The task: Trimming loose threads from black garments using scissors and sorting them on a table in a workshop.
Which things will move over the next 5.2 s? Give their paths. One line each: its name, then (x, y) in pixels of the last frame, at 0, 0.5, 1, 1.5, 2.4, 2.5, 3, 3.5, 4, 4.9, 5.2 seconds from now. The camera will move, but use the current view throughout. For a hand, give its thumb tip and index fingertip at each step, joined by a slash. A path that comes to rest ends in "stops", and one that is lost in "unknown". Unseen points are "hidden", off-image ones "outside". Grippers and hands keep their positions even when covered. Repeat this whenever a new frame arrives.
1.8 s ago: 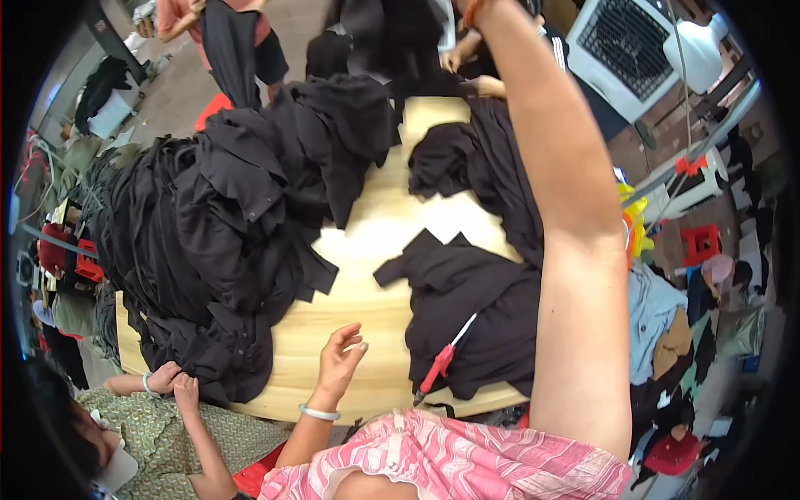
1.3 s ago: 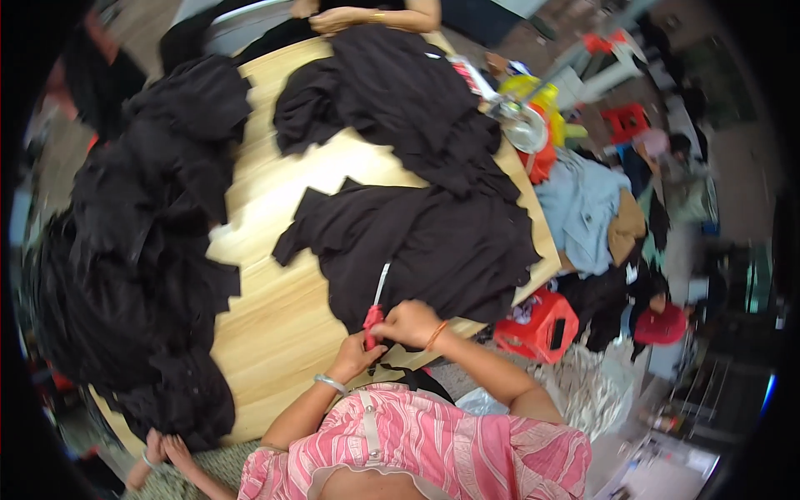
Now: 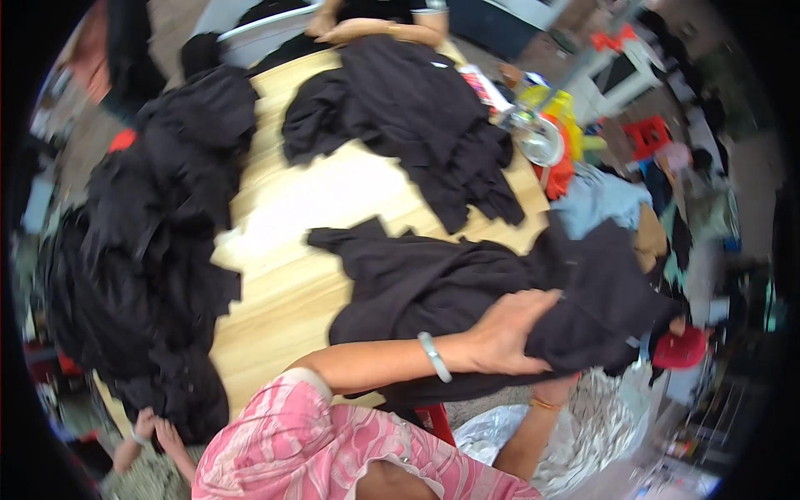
red-handled scissors: hidden (295, 347) (427, 338) (461, 382) (445, 383) (443, 384) (443, 384) hidden hidden hidden hidden
stack of black garments: (500, 300) (324, 312) (331, 334) (331, 334) (344, 313) (351, 308) (360, 326) (390, 353) stops
black button-up shirt: hidden hidden (328, 301) (328, 301) (328, 301) (328, 301) (342, 319) (356, 328) stops
crumpled black garment: (369, 125) (369, 125) (369, 125) (369, 125) (369, 125) (369, 125) (369, 125) (369, 125) (372, 118) (405, 141) (432, 208)
left hand: (539, 366)/(553, 290) (322, 385)/(318, 364) (370, 401)/(367, 381) (370, 404)/(364, 398) (297, 372)/(264, 351) (303, 369)/(263, 338) (302, 413)/(297, 385) (288, 324)/(271, 304) (267, 269)/(267, 250) (270, 344)/(252, 326) (288, 407)/(268, 391)
right hand: (553, 342)/(553, 320) (302, 394)/(311, 368) (435, 305)/(423, 322) (447, 372)/(444, 367) (441, 370)/(452, 382) (420, 348)/(439, 354) (346, 318)/(356, 293) (305, 125)/(303, 94) (312, 130)/(306, 124) (442, 183)/(426, 166) (524, 196)/(521, 194)

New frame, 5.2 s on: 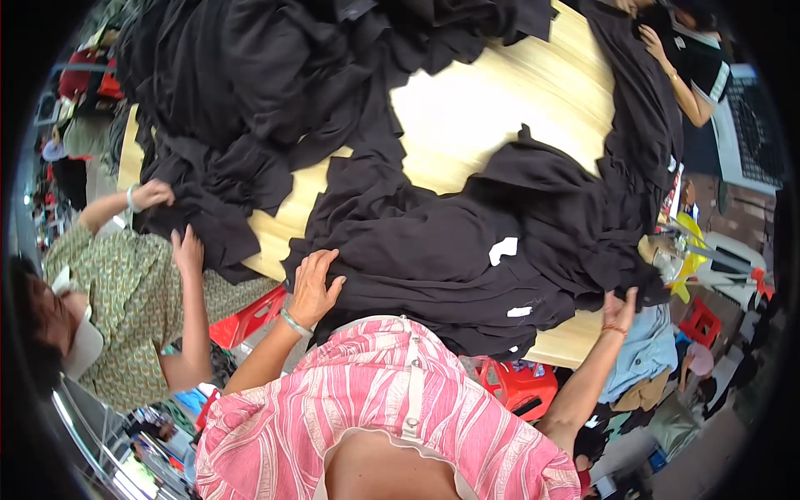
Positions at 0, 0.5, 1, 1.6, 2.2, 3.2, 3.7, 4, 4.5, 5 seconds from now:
black button-up shirt: (419, 250) (412, 252) (425, 254) (453, 241) (444, 236) (439, 233) (440, 223) stops
crumpled black garment: (569, 219) (575, 199) stops
left hand: (339, 278)/(336, 251) (324, 266)/(321, 264) (330, 264)/(328, 257) (361, 291)/(365, 281) (379, 301)/(385, 286) (378, 271)/(380, 261) (383, 259)/(380, 246) (385, 270)/(382, 262) (383, 262)/(381, 250) (388, 269)/(390, 257)
right hand: (634, 284)/(630, 278) (494, 264)/(491, 259) (467, 291)/(472, 267) (546, 322)/(546, 316) (399, 282)/(406, 277) (407, 284)/(417, 266) (407, 258)/(406, 256) (409, 254)/(402, 251) (394, 273)/(393, 263) (424, 259)/(426, 259)

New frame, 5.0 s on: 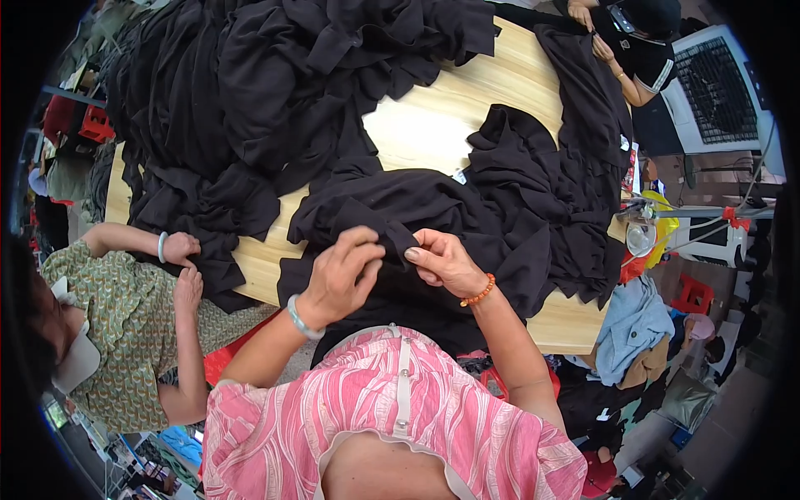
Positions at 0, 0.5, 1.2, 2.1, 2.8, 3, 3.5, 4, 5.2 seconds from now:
black button-up shirt: (419, 234) (419, 233) (429, 233) (472, 264) (480, 270) (478, 268) (469, 249) (433, 239) (443, 244)
left hand: (376, 263)/(378, 248) (388, 282)/(387, 281) (386, 271)/(381, 262) (377, 266)/(377, 259) (387, 255)/(391, 249) (386, 261)/(391, 254) (383, 255)/(382, 252) (392, 270)/(397, 256) (399, 289)/(399, 289)
right hand: (408, 250)/(410, 252) (412, 250)/(420, 248) (406, 278)/(407, 269) (379, 270)/(383, 267) (388, 257)/(399, 257) (391, 264)/(397, 264) (430, 258)/(432, 256) (404, 268)/(406, 258) (413, 286)/(414, 284)

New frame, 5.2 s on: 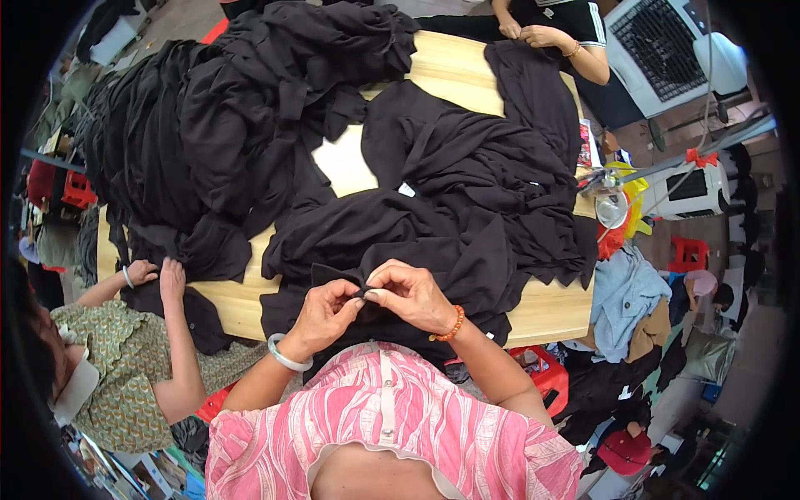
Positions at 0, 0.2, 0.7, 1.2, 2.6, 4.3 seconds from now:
black button-up shirt: (394, 250) (395, 249) (407, 247) (398, 244) (356, 246) (415, 190)
left hand: (362, 300)/(362, 300) (360, 296)/(359, 294) (358, 283)/(356, 266) (363, 279)/(361, 278) (361, 288)/(359, 280) (404, 250)/(387, 193)
right hand: (371, 293)/(372, 291) (372, 293)/(374, 289) (371, 283)/(374, 279) (377, 282)/(378, 276) (378, 283)/(374, 277) (408, 290)/(448, 137)

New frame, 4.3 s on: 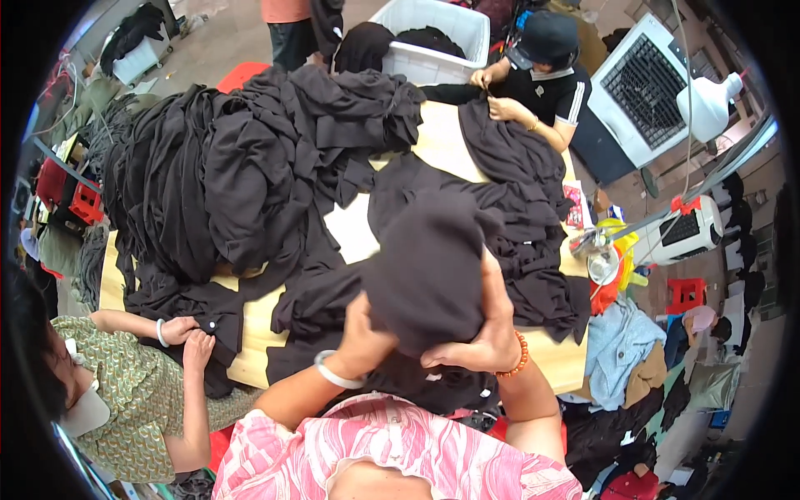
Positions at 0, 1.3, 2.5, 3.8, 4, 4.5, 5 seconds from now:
black button-up shirt: (425, 275) (361, 301) (445, 312) (430, 307) (428, 305) stops
left hand: (412, 324)/(398, 271) (291, 320)/(290, 303) (325, 338)/(321, 325) (374, 313)/(375, 310) (372, 310)/(375, 297) (383, 336)/(383, 333) (385, 334)/(382, 334)
right hand: (417, 361)/(456, 236) (432, 296)/(427, 280) (568, 309)/(572, 299) (380, 319)/(388, 318) (380, 312)/(388, 313) (398, 304)/(399, 303) (394, 325)/(396, 322)

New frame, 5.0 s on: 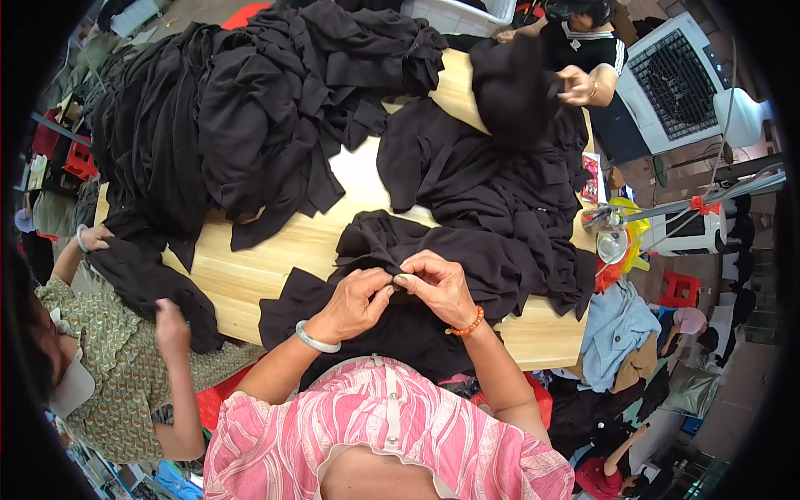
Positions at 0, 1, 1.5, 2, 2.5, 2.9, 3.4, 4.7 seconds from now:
black button-up shirt: (431, 260) (432, 265) (431, 268) (426, 270) (434, 267) (439, 273) (430, 270) (451, 279)
left hand: (390, 290)/(386, 289) (378, 285)/(384, 278) (374, 300)/(378, 296) (382, 303)/(386, 301) (382, 296)/(382, 290) (378, 298)/(385, 291) (441, 321)/(434, 281) (421, 308)/(426, 308)
right hand: (400, 280)/(402, 277) (398, 289)/(400, 279) (393, 297)/(395, 289) (398, 304)/(405, 303) (396, 293)/(390, 286) (398, 301)/(400, 298) (457, 278)/(456, 277) (444, 305)/(446, 297)

